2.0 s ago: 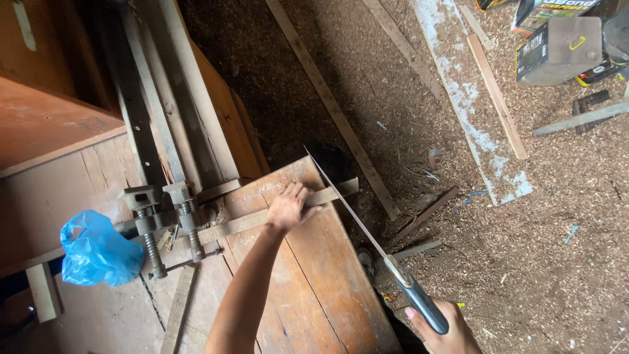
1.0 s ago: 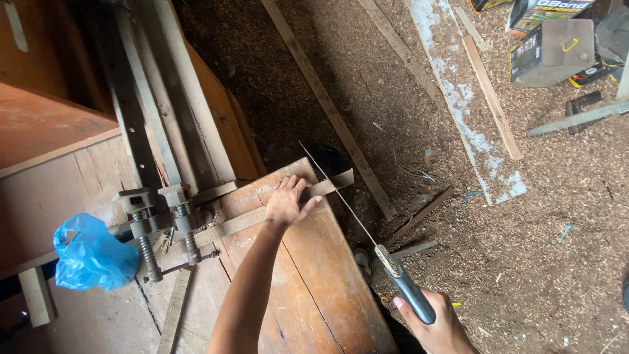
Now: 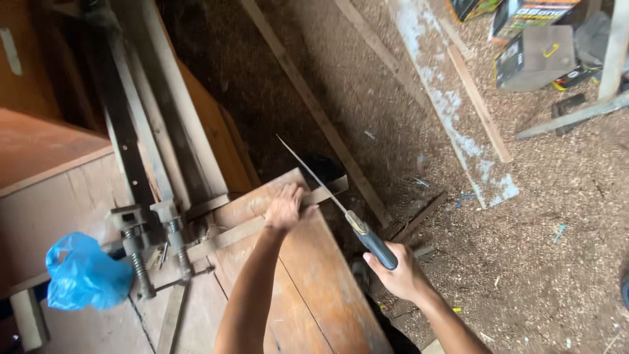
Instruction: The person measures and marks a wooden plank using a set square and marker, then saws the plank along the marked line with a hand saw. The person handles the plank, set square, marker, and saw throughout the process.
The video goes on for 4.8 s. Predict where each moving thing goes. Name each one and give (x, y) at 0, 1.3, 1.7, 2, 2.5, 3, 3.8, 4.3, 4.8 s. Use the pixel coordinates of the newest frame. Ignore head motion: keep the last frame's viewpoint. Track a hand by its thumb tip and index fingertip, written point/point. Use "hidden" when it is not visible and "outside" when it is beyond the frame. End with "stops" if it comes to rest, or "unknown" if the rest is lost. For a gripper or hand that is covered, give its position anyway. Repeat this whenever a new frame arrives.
hand saw with dark handle: (344, 210) (354, 216) (340, 202) (337, 213) (343, 207) (337, 202) (347, 217) (346, 227) (343, 222)
right hand: (367, 255)/(379, 262) (385, 266)/(394, 276) (361, 254)/(372, 265) (367, 268)/(371, 268) (362, 258)/(369, 269) (357, 255)/(366, 267) (371, 270)/(376, 272) (370, 279)/(376, 289) (363, 275)/(369, 283)

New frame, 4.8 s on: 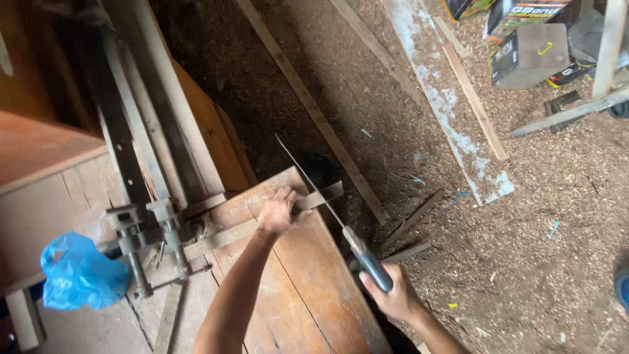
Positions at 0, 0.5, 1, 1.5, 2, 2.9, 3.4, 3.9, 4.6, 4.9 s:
hand saw with dark handle: (341, 223) (348, 232) (355, 233) (364, 251) (341, 214) (367, 215) (369, 216) (348, 221) (350, 221) (371, 239)
thin wooden plank with cut mark: (250, 227) (246, 222) (248, 217) (248, 222) (253, 228) (256, 227) (255, 230) (252, 225) (259, 219) (262, 215)
left hand: (311, 213)/(296, 197) (306, 205)/(293, 190) (308, 206)/(295, 188) (306, 202)/(295, 188) (315, 212)/(302, 197) (330, 200)/(324, 199) (328, 196)/(320, 197) (305, 213)/(289, 200) stops
right hand: (361, 275)/(367, 284) (372, 282)/(374, 286) (376, 287)/(384, 302) (390, 302)/(393, 312) (364, 265)/(369, 273) (382, 273)/(386, 283) (383, 273)/(385, 282) (372, 279)/(374, 285) (378, 277)/(383, 283) (406, 298)/(411, 304)

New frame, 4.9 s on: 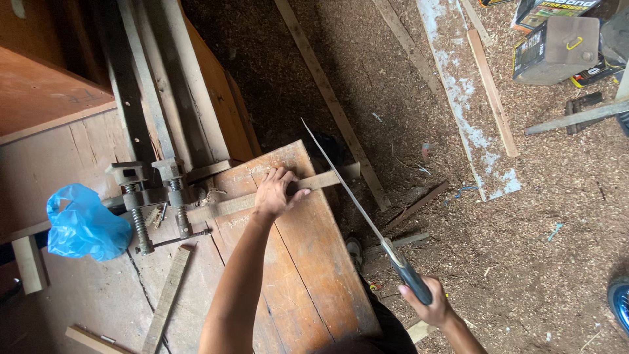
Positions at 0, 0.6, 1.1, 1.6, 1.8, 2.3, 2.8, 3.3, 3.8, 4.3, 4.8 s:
hand saw with dark handle: (374, 228) (368, 215) (364, 201) (365, 196) (369, 203) (362, 207) (391, 218) (397, 252) (411, 258) (407, 265) (402, 266)
thin wooden plank with cut mark: (265, 197) (264, 198) (265, 193) (265, 197) (266, 192) (261, 199) (280, 204) (297, 242) (306, 239) (307, 247) (306, 253)
left hand: (309, 195)/(293, 181) (323, 186)/(307, 168) (322, 180)/(309, 167) (310, 175)/(296, 162) (277, 196)/(256, 180) (272, 207)/(247, 193) (312, 205)/(296, 191) (317, 242)/(299, 230) (346, 229)/(333, 214) (343, 229)/(325, 222) (348, 245)/(336, 225)
right hand: (404, 289)/(408, 295) (393, 280)/(403, 285) (385, 260)/(394, 264) (389, 248)/(398, 258) (393, 256)/(400, 264) (387, 261)/(394, 265) (412, 265)/(420, 270) (419, 303)/(432, 310) (430, 311)/(442, 319) (431, 321)/(440, 327) (429, 331)/(446, 341)

